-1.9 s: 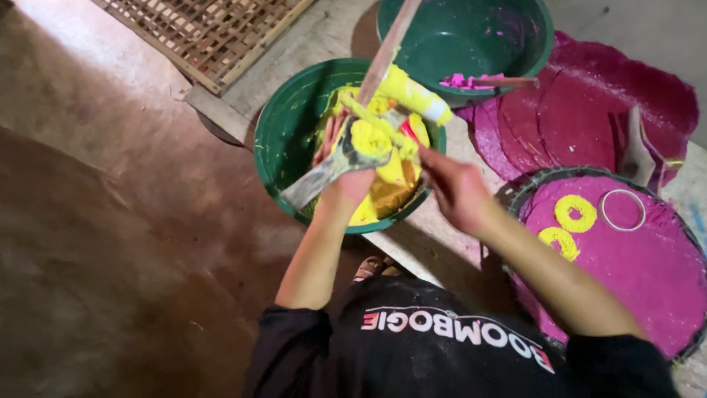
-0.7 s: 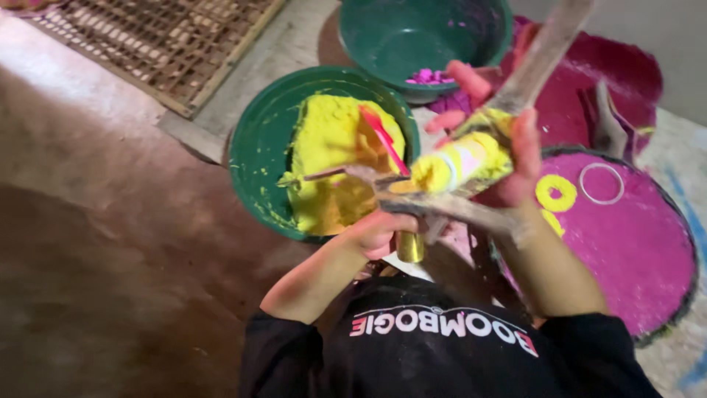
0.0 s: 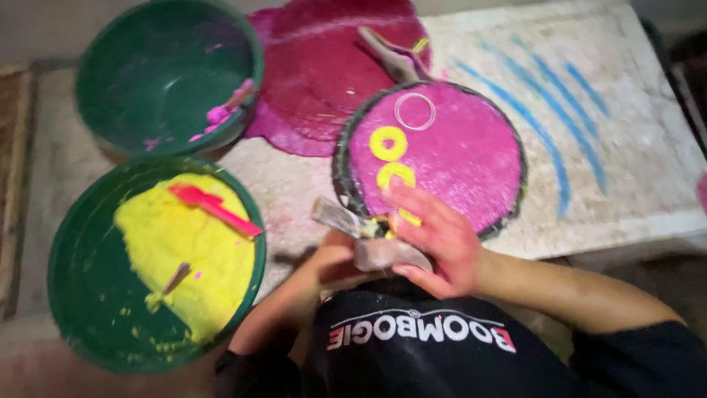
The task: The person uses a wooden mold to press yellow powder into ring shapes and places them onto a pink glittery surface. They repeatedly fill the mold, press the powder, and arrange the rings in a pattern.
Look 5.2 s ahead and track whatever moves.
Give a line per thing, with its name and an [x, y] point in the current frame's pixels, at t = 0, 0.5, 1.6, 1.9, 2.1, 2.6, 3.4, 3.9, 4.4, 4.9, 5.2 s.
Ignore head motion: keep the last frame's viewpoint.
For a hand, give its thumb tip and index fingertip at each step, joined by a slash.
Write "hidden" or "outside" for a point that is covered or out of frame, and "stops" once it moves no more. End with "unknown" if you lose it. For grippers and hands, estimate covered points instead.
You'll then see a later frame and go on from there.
wooden mold with brass tube: [370, 228] [439, 173] [473, 167] [474, 166] [470, 166] [397, 199] [388, 175] [369, 186] [451, 154] [492, 143] [476, 150]
wooden plunger with white piston: [389, 254] [471, 192] [517, 176] [515, 176] [511, 173] [423, 170] [399, 156] [382, 168] [485, 143] [532, 141] [509, 146]
white guide ring: [415, 111] [415, 111] [415, 111] [380, 181] [378, 181] [369, 186] [369, 186] [369, 186] [372, 185] [397, 146] [397, 148]
left hand: [391, 264]/[403, 236] [383, 154]/[388, 134] [368, 211]/[340, 182] [379, 197]/[378, 189] [383, 200]/[382, 190] [324, 125]/[362, 107] [320, 130]/[333, 126] [307, 131]/[318, 133] [379, 197]/[371, 148] [396, 174]/[392, 124] [401, 150]/[394, 116]
right hand: [405, 272]/[400, 217] [456, 253]/[440, 226] [479, 230]/[468, 204] [479, 230]/[468, 206] [477, 229]/[466, 208] [456, 194]/[441, 229] [418, 167]/[430, 182] [406, 180]/[417, 202] [511, 167]/[491, 189] [555, 170]/[508, 177] [533, 173]/[497, 178]

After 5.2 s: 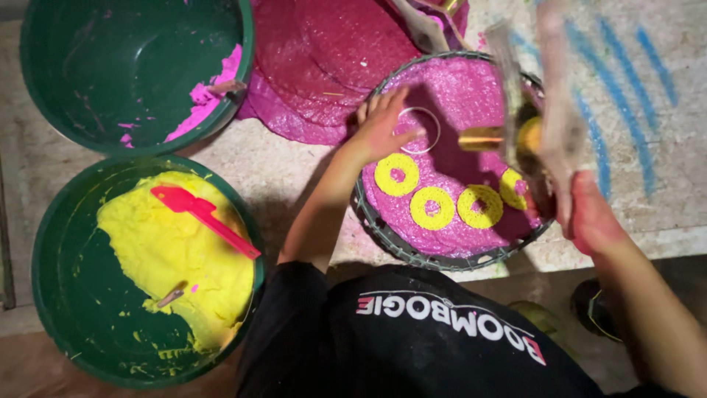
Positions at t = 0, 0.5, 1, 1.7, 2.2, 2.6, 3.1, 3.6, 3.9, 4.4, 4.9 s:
wooden mold with brass tube: [515, 135] [413, 127] [425, 123] [450, 114] [566, 122] [607, 176] [423, 209] outside outside outside outside
wooden plunger with white piston: [559, 133] [430, 105] [438, 103] [465, 93] [600, 125] [637, 184] [457, 237] outside [331, 379] outside outside
wooden scraping stick: [168, 298] [168, 298] [168, 298] [168, 298] [168, 298] [168, 298] [168, 298] [168, 298] [168, 298] [183, 333] [163, 306]
white guide ring: [416, 130] [411, 135] [411, 135] [411, 135] [420, 125] [453, 80] stops
left hand: [422, 132]/[413, 85] [320, 52]/[344, 67] [349, 60]/[357, 76] [364, 59]/[381, 62] [424, 149]/[406, 86] [450, 107]/[440, 34] [458, 317]/[490, 259] outside outside/[263, 381] [134, 396]/outside [111, 393]/outside
right hand: [587, 173]/[536, 168] [462, 115]/[475, 149] [463, 116]/[481, 126] [499, 103]/[512, 116] [615, 165]/[553, 163] [639, 222]/[578, 208] [494, 286]/[509, 231] outside [344, 326]/[320, 333] [214, 314]/[186, 306] [183, 293]/[192, 275]

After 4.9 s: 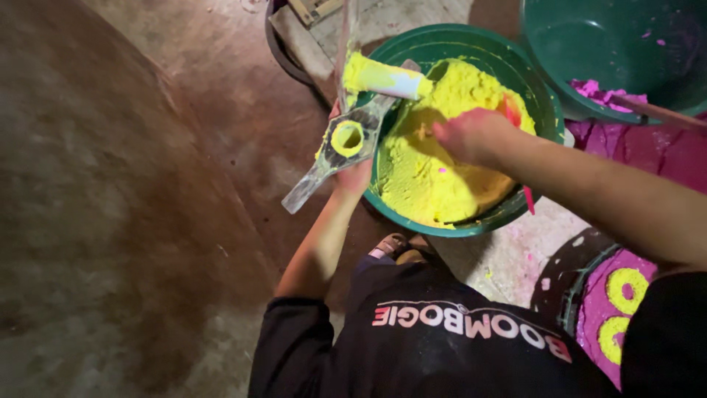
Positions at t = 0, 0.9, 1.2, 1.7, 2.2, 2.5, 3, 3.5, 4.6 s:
wooden mold with brass tube: [348, 139] [431, 159] [466, 173] [478, 168] [452, 139] [436, 122] [392, 69] [574, 245] outside
wooden plunger with white piston: [359, 73] [484, 94] [529, 131] [551, 125] [507, 64] [477, 50] outside outside outside
wooden scraping stick: [429, 132] [519, 183] [501, 182] [525, 182] [502, 131] [493, 179] [451, 186] [394, 164] [394, 164]
round tray with pink glittery liner: [619, 310] [619, 310] [619, 310] [619, 310] [619, 310] [619, 310] [619, 310] [619, 310] [667, 333]
left hand: [374, 125]/[345, 98] [448, 159]/[446, 119] [479, 197]/[482, 151] [482, 192]/[493, 133] [470, 136]/[458, 89] [461, 129]/[460, 92] [415, 83]/[405, 38] [570, 288]/[612, 259] [697, 241]/[706, 222]
right hand: [444, 142]/[452, 142] [581, 214]/[560, 206] [546, 207]/[527, 192] [571, 220]/[566, 198] [548, 193]/[548, 156] [524, 207]/[518, 184] [489, 213]/[478, 186] outside outside

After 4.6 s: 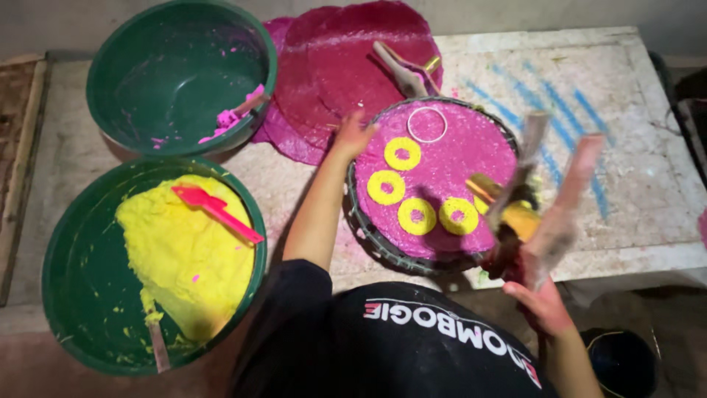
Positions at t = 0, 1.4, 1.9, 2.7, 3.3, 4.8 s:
wooden mold with brass tube: [508, 205] [464, 188] [385, 223] [373, 197] [360, 204] [544, 224]
wooden plunger with white piston: [552, 227] [508, 201] [416, 202] [391, 182] [379, 192] [584, 241]
white guide ring: [426, 124] [366, 193] [359, 205] [359, 205] [359, 205] [436, 190]
round tray with pink glittery liner: [436, 184] [425, 194] stops
left hand: [380, 126]/[371, 110] [367, 218]/[345, 168] [310, 147]/[339, 139] [313, 137]/[321, 143] [298, 142]/[309, 149] [428, 216]/[442, 164]
right hand: [503, 288]/[502, 249] [464, 257]/[459, 226] [447, 222]/[433, 252] [414, 193]/[430, 217] [405, 203]/[414, 224] [603, 280]/[536, 267]

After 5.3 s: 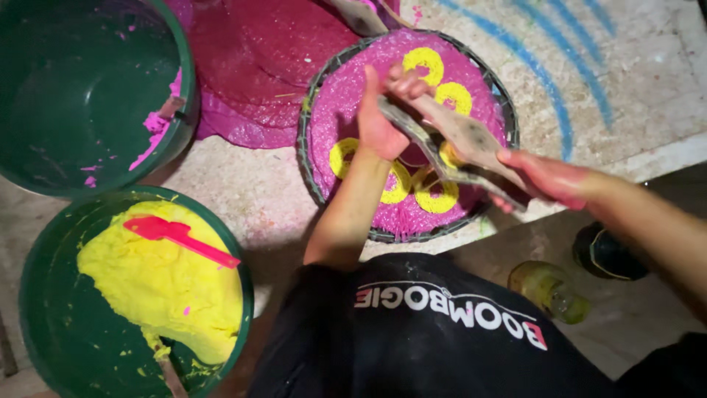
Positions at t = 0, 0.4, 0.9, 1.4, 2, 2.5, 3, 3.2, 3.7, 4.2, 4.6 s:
wooden mold with brass tube: [444, 159] [408, 152] [414, 137] [437, 143] [537, 119] [557, 131] [397, 214] [351, 337] outside outside outside
wooden plunger with white piston: [471, 139] [425, 131] [425, 118] [455, 128] [575, 119] [592, 131] [429, 208] [414, 337] outside [199, 390] outside
white guide ring: [418, 144] [416, 148] [415, 153] [415, 153] [417, 149] [380, 118] [385, 134] stops
left hand: [362, 67]/[396, 75] [323, 79]/[346, 97] [329, 66]/[346, 85] [364, 87]/[378, 96] [423, 174]/[406, 106] [390, 150]/[385, 135] [411, 227]/[406, 184] [395, 340]/[403, 305] outside outside outside
right hand: [499, 153]/[491, 193] [452, 142]/[465, 171] [449, 134]/[463, 140] [484, 135]/[498, 147] [602, 148]/[542, 165] [610, 168]/[550, 181] [479, 241]/[474, 202] [454, 339]/[438, 281] outside [179, 320]/[143, 374] [202, 364]/[182, 364]

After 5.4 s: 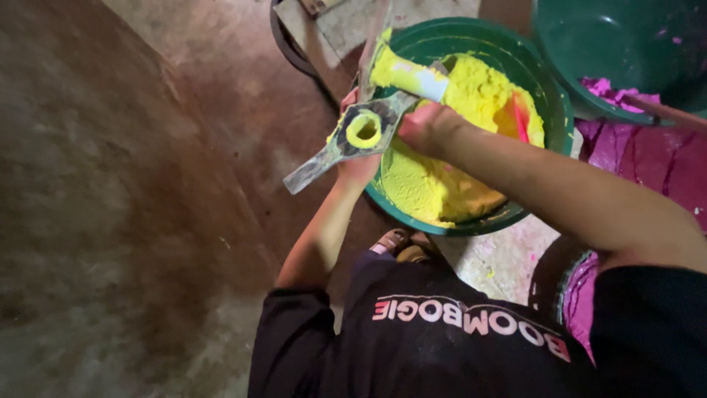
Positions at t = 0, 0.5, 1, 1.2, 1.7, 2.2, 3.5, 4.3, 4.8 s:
wooden mold with brass tube: [363, 130] [373, 126] [494, 173] [483, 180] [502, 178] [482, 127] [453, 120] [625, 315] outside
wooden plunger with white piston: [387, 69] [399, 68] [551, 131] [556, 149] [587, 148] [554, 57] [545, 43] [671, 370] outside
wooden scraping stick: [434, 175] [471, 200] [559, 176] [557, 171] [550, 157] [542, 142] [497, 187] stops
left hand: [389, 123]/[370, 97] [401, 122]/[384, 93] [497, 194]/[507, 140] [495, 196]/[508, 159] [508, 196]/[533, 151] [513, 128]/[511, 87] [473, 156]/[480, 132] [627, 365]/[658, 356] [666, 307]/outside
right hand: [413, 141]/[412, 139] [492, 204]/[477, 201] [578, 195]/[568, 177] [550, 220]/[545, 200] [563, 223]/[564, 209] [552, 206]/[558, 168] [546, 175]/[526, 150] [663, 385]/outside outside

